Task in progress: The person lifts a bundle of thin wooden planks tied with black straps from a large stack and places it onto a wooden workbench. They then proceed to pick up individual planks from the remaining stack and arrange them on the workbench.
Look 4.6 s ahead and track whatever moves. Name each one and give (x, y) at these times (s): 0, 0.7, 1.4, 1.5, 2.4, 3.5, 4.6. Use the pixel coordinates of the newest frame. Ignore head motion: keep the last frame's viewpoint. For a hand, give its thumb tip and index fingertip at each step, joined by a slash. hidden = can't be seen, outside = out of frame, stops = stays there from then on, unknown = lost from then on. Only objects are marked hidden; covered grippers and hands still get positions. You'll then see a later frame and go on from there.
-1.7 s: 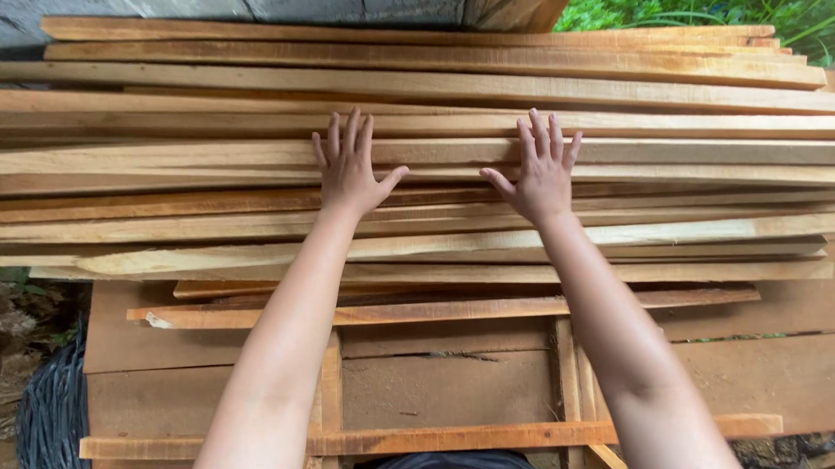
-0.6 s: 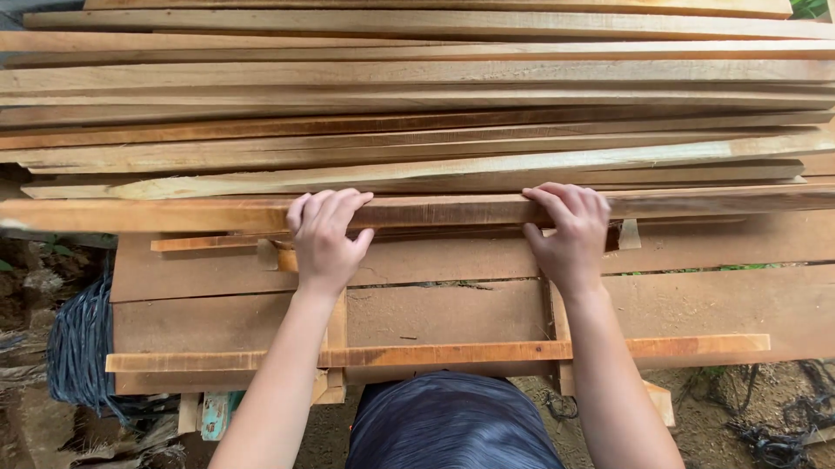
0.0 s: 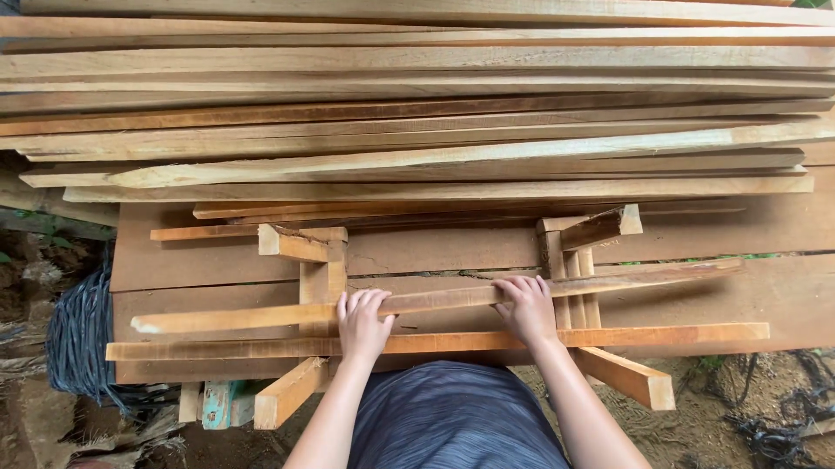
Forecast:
orange plank with chipped white tip: (441, 300) (444, 282) (447, 333) (447, 332) (443, 330) (449, 325) (447, 322)
left hand: (393, 317)/(386, 293) (397, 294)/(385, 277) (415, 357)/(395, 317) (414, 356)/(394, 314) (400, 358)/(389, 313) (410, 344)/(387, 306) (412, 340)/(394, 313)
right hand: (495, 303)/(497, 281) (462, 282)/(464, 268) (450, 342)/(458, 315) (450, 340)/(461, 313) (442, 360)/(449, 314) (443, 321)/(464, 309) (444, 321)/(458, 310)

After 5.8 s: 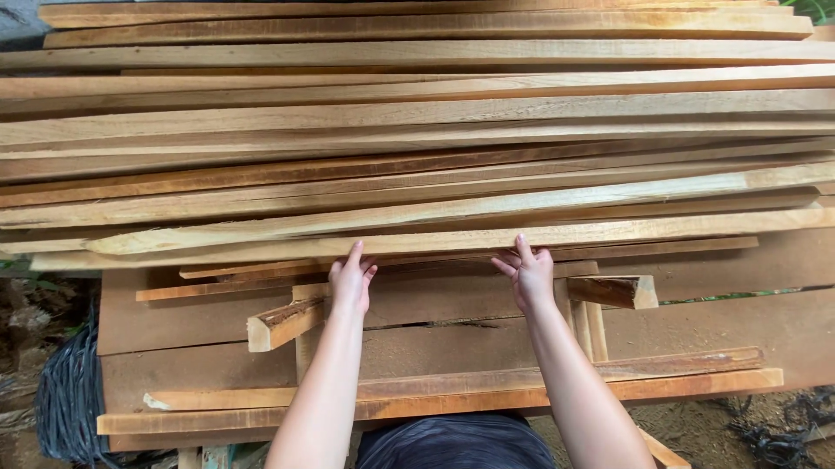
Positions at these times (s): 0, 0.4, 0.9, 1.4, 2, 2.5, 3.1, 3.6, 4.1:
short yellow plank: (450, 257) (450, 257) (450, 257) (450, 257) (450, 257) (438, 260) (392, 266) (394, 289) (396, 381)
long pale square-ended plank: (437, 242) (415, 221) (413, 210) (411, 183) hidden hidden hidden (355, 81) (355, 81)
long pale plank with pointed tip: (467, 207) (467, 207) (467, 207) (441, 200) (415, 70) stops
left hand: (357, 243)/(357, 252) (337, 228)/(341, 240) (315, 215)/(318, 237) (296, 189)/(305, 199) (371, 244)/(369, 245) (377, 277)/(369, 269) (391, 280)/(365, 264) (339, 302)/(313, 291) (368, 394)/(347, 371)
right hand: (522, 235)/(520, 243) (528, 204)/(519, 214) (522, 199)/(528, 219) (545, 174)/(534, 184) (481, 240)/(482, 243) (475, 267)/(477, 250) (485, 260)/(489, 250) (468, 287)/(502, 259) (479, 394)/(509, 357)

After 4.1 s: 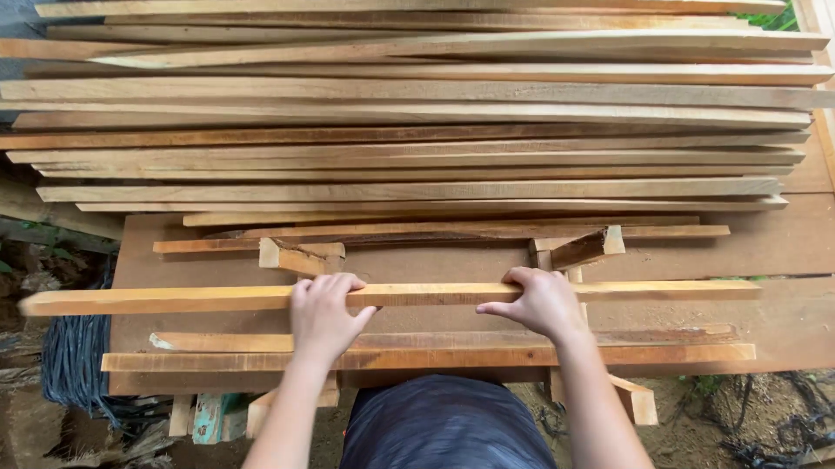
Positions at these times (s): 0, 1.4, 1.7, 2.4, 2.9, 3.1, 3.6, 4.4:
orange plank with chipped white tip: (446, 340) (446, 340) (446, 340) (446, 340) (446, 340) (446, 340) (446, 340) (431, 327)
long orange-brown plank: (431, 358) (431, 358) (431, 358) (431, 358) (431, 358) (431, 358) (431, 358) (418, 344)
short yellow plank: (404, 294) (429, 317) (430, 317) (433, 320) (430, 325) (430, 324) (432, 325) (427, 310)
left hand: (378, 307)/(362, 283) (410, 369)/(409, 341) (409, 371)/(409, 343) (408, 369)/(408, 342) (408, 368)/(409, 341) (409, 370)/(409, 342) (411, 371)/(410, 343) (416, 359)/(412, 331)
right hand: (478, 315)/(508, 294) (440, 318)/(449, 303) (437, 325)/(450, 300) (430, 327)/(444, 310) (430, 331)/(444, 311) (429, 327)/(445, 312) (422, 344)/(446, 317) (419, 328)/(446, 309)

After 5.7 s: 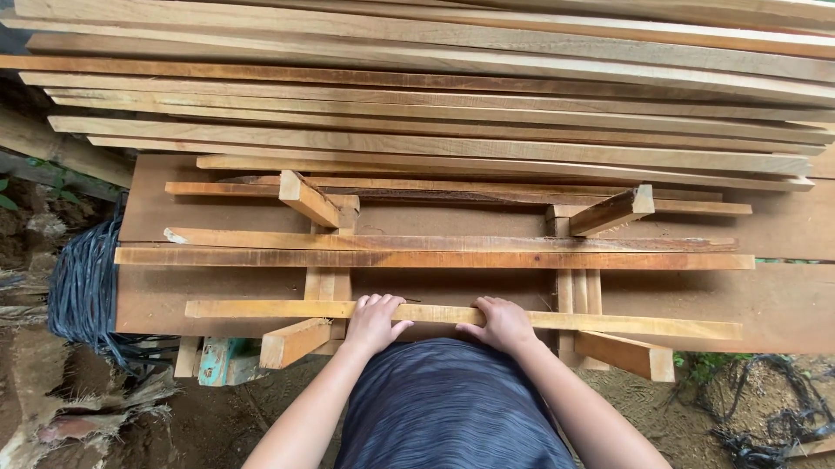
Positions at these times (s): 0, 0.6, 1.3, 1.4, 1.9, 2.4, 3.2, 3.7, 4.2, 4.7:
long orange-brown plank: (434, 259) (434, 259) (434, 259) (434, 259) (434, 259) (434, 259) (432, 267) (438, 292) (443, 304) (438, 308)
left hand: (410, 324)/(399, 301) (402, 319)/(396, 301) (410, 324)/(397, 307) (411, 326)/(397, 308) (414, 326)/(400, 296) (408, 326)/(395, 310) (393, 279)/(385, 254) (406, 304)/(386, 282) (413, 322)/(385, 291) (410, 329)/(380, 300)
right hand: (457, 328)/(479, 304) (464, 324)/(472, 303) (455, 325)/(478, 312) (455, 326)/(477, 314) (456, 328)/(469, 305) (456, 330)/(480, 320) (470, 280)/(487, 257) (472, 304)/(486, 287) (451, 327)/(476, 295) (447, 330)/(478, 309)

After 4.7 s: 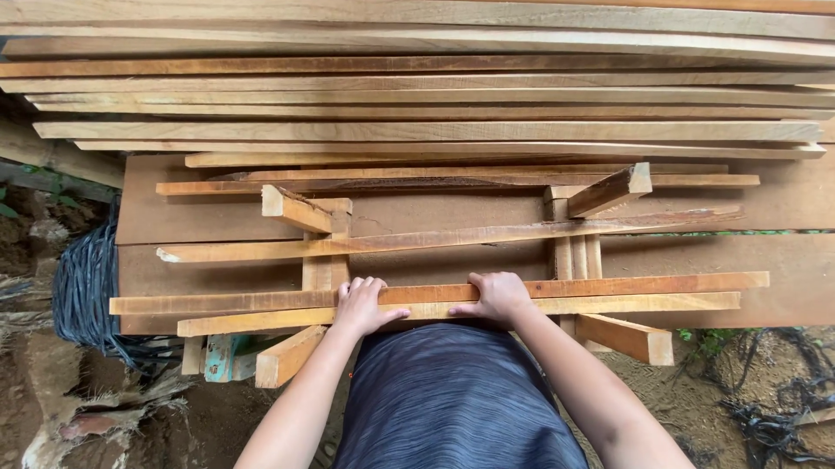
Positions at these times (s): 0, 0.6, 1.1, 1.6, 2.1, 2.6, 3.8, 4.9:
plank with dark bark edge: (457, 184) (457, 184) (457, 184) (457, 184) (457, 184) (457, 184) (482, 175) (497, 121)
left hand: (412, 314)/(382, 285) (409, 314)/(387, 273) (410, 314)/(389, 277) (410, 310)/(390, 275) (407, 307)/(390, 273) (414, 280)/(396, 279) (403, 183)/(404, 157) (389, 114)/(407, 109)
right hand: (449, 315)/(481, 293) (451, 297)/(476, 282) (451, 295)/(469, 276) (441, 298)/(481, 298) (441, 286)/(480, 293) (455, 258)/(470, 265) (533, 180)/(537, 151) (590, 111)/(606, 95)

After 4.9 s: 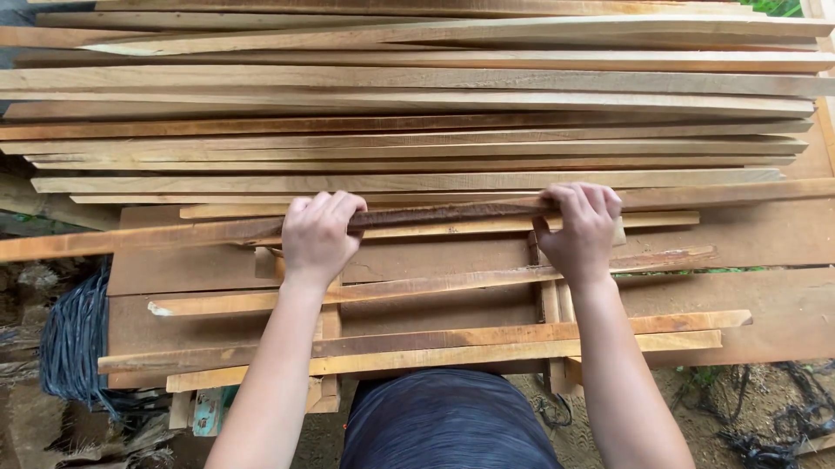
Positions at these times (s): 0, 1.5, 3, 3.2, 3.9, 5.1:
plank with dark bark edge: (447, 212) (434, 322) (439, 329) (437, 329) (426, 325) (424, 331)
left hand: (342, 211)/(358, 207) (367, 336)/(360, 313) (389, 371)/(390, 348) stops
right hand: (537, 202)/(548, 191) (484, 332)/(486, 307) (423, 334)/(445, 323) (422, 335)/(446, 322) (412, 324)/(425, 309) (414, 336)/(431, 327)

